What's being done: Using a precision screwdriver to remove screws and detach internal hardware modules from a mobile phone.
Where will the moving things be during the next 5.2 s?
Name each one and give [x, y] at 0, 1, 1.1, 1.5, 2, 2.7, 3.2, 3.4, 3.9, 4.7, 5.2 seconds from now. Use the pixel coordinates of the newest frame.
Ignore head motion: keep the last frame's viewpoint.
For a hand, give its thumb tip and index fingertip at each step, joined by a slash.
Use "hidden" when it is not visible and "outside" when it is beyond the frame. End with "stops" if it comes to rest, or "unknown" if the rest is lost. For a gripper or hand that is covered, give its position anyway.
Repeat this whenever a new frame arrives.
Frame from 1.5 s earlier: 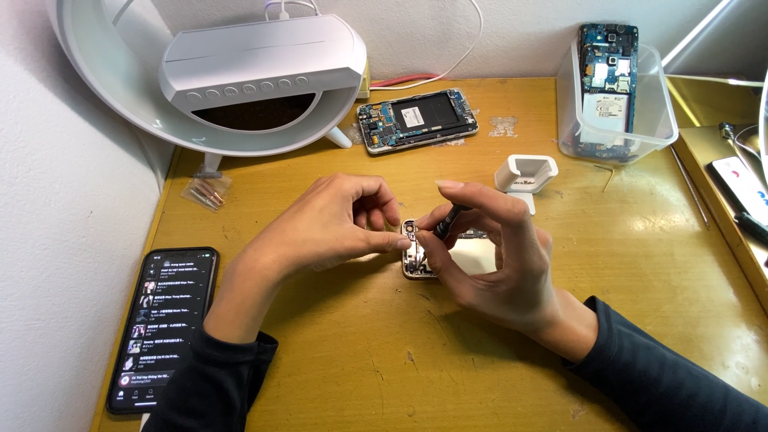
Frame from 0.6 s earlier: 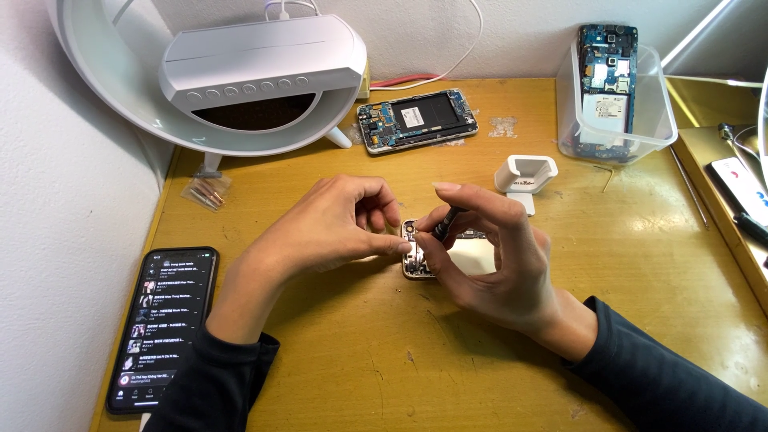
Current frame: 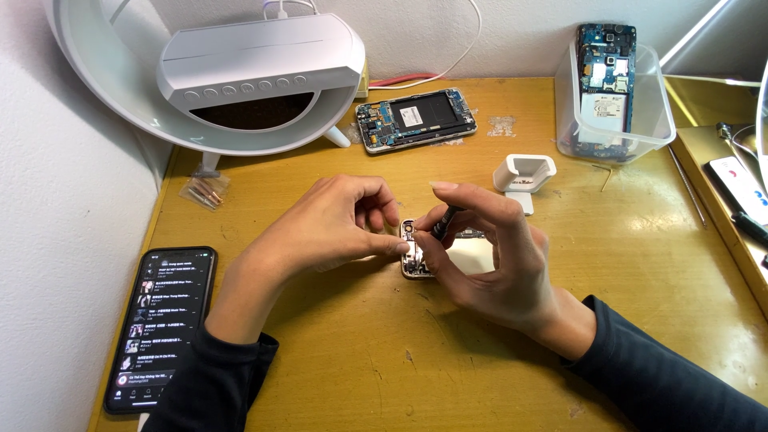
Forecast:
black precision screwdriver: [439, 228] [441, 227] [442, 227] [466, 199] [461, 205] [460, 206] [442, 225] stops
left hand: [407, 251]/[392, 232] [407, 253]/[392, 232] [407, 253]/[392, 232] [411, 265]/[409, 252] [420, 269]/[415, 255] [414, 274]/[411, 251] [403, 264]/[403, 242] [405, 265]/[402, 243] [404, 265]/[401, 241] [399, 262]/[402, 246] [408, 267]/[423, 260]
right hand: [418, 239]/[446, 191] [419, 237]/[448, 185] [418, 236]/[450, 183] [444, 204]/[497, 143] [438, 217]/[488, 155] [439, 216]/[488, 155] [419, 232]/[448, 178] [419, 233]/[450, 178] [418, 234]/[449, 180] [420, 234]/[451, 180] [422, 232]/[456, 175]

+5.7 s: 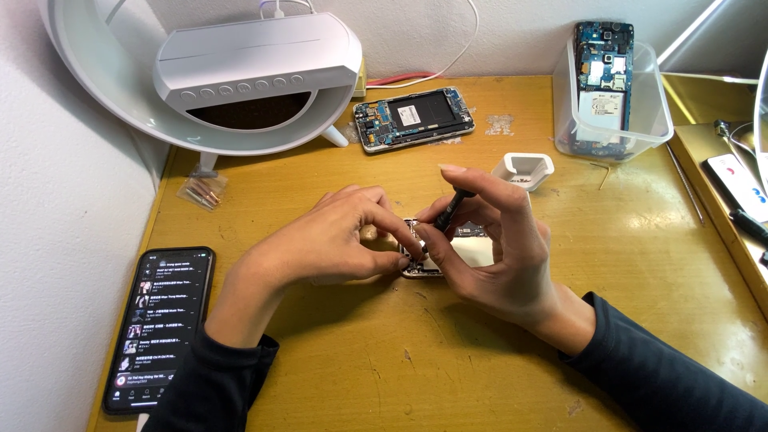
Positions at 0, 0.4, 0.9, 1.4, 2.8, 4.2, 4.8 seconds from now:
black precision screwdriver: [443, 221] [444, 218] [443, 219] [444, 217] [442, 218] [460, 197] [455, 199]
left hand: [406, 264]/[422, 257] [397, 258]/[411, 258] [397, 259]/[411, 259] [398, 259]/[420, 254] [403, 259]/[418, 260] [371, 272]/[427, 259] [369, 275]/[425, 262]
right hand: [420, 230]/[453, 173] [420, 229]/[456, 167] [420, 229]/[453, 169] [420, 229]/[456, 169] [418, 231]/[451, 167] [440, 200]/[478, 140] [434, 205]/[470, 144]

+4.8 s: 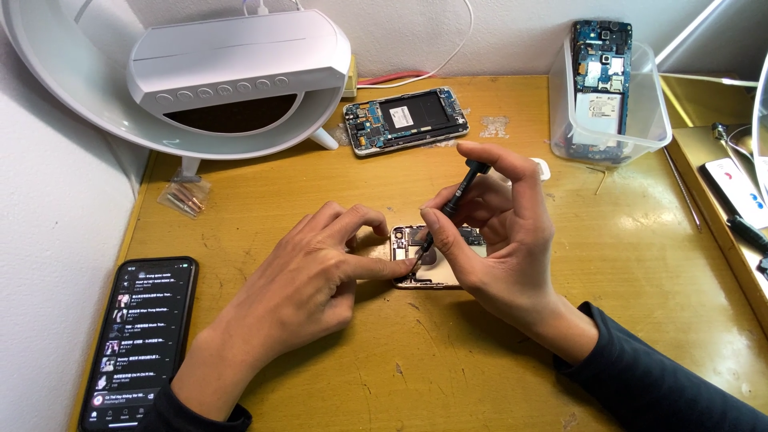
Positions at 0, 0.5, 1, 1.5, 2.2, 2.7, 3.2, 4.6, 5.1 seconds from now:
left hand: [359, 285]/[416, 272] [359, 284]/[416, 274] [356, 281]/[417, 265] [358, 278]/[417, 265] [408, 281]/[407, 264] [411, 284]/[405, 268] [408, 277]/[404, 269] stops
right hand: [426, 216]/[463, 153] [419, 226]/[454, 161] [419, 228]/[454, 162] [417, 228]/[449, 164] [430, 207]/[473, 146] [430, 207]/[472, 146] [428, 212]/[472, 148] stops

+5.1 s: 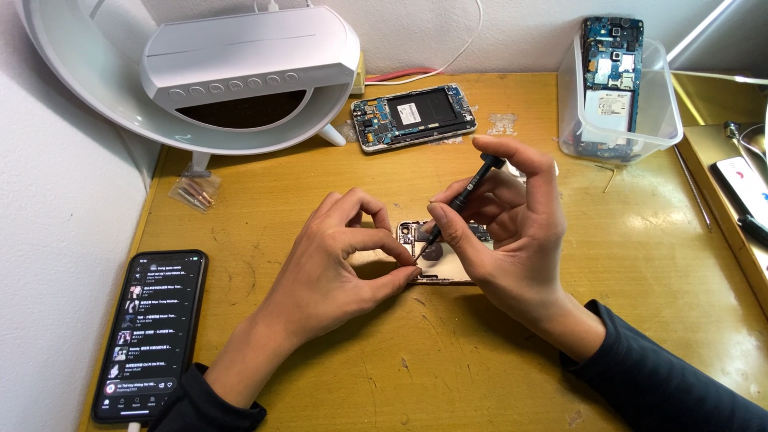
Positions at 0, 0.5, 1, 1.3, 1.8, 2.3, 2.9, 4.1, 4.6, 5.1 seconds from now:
black precision screwdriver: [457, 204] [457, 203] [458, 203] [457, 204] [457, 204] [449, 207] [445, 205] [421, 246] [422, 252] [428, 246]
left hand: [416, 273]/[410, 265] [417, 275]/[412, 263] [415, 274]/[412, 264] [416, 274]/[413, 262] [419, 283]/[412, 260] [418, 293]/[412, 248] [416, 289]/[415, 251] [415, 288]/[415, 217] stops
right hand: [434, 211]/[480, 148] [434, 211]/[480, 148] [433, 212]/[479, 148] [432, 211]/[478, 148] [433, 212]/[479, 148] [422, 211]/[460, 146] [420, 209]/[453, 149] [422, 248]/[422, 213] [420, 243]/[426, 223] [419, 235]/[435, 208]

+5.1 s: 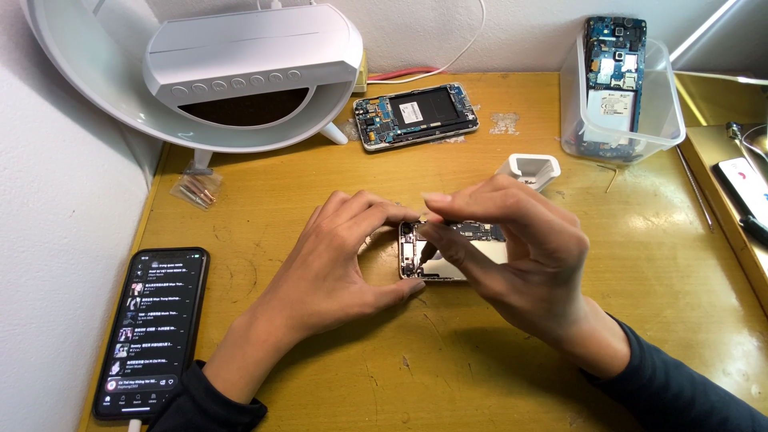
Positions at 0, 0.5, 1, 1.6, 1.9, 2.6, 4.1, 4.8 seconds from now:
black precision screwdriver: [432, 244] [449, 213] [427, 249] [452, 209] [455, 205] [458, 202] [457, 204] [436, 229]
left hand: [421, 288]/[421, 221] [378, 270]/[402, 193] [387, 214]/[378, 227] [395, 279]/[405, 262] [410, 281]/[402, 269] [409, 274]/[402, 265] [409, 280]/[408, 262] [396, 259]/[399, 244]
right hand: [423, 233]/[439, 205] [420, 239]/[476, 155] [400, 275]/[442, 203] [423, 225]/[478, 155] [428, 216]/[484, 148] [432, 214]/[490, 144] [429, 219]/[493, 147] [406, 246]/[449, 187]

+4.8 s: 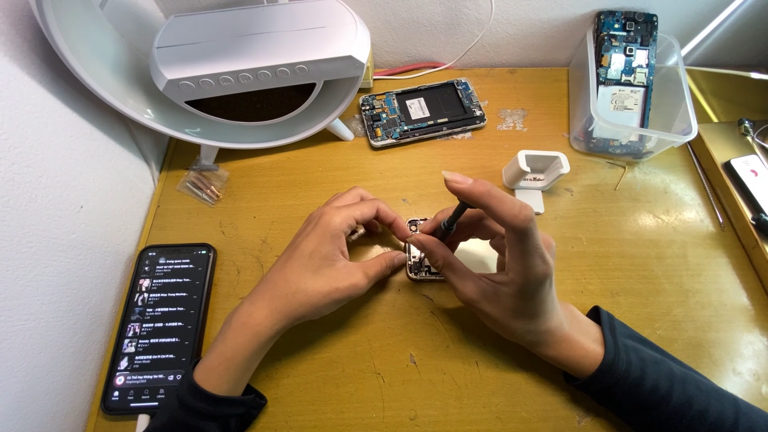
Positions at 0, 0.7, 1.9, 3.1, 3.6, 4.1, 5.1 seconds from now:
black precision screwdriver: [445, 227] [447, 223] [459, 207] [454, 216] [459, 212] [461, 212] [453, 218]
left hand: [403, 256]/[406, 241] [405, 258]/[410, 247] [417, 273]/[413, 262] [413, 264]/[418, 256] [415, 273]/[413, 261] [414, 272]/[413, 262] [407, 262]/[415, 251]
right hand: [414, 244]/[459, 183] [432, 237]/[456, 185] [452, 206]/[487, 146] [436, 224]/[468, 169] [448, 221]/[484, 163] [451, 222]/[491, 161] [438, 227]/[470, 171]

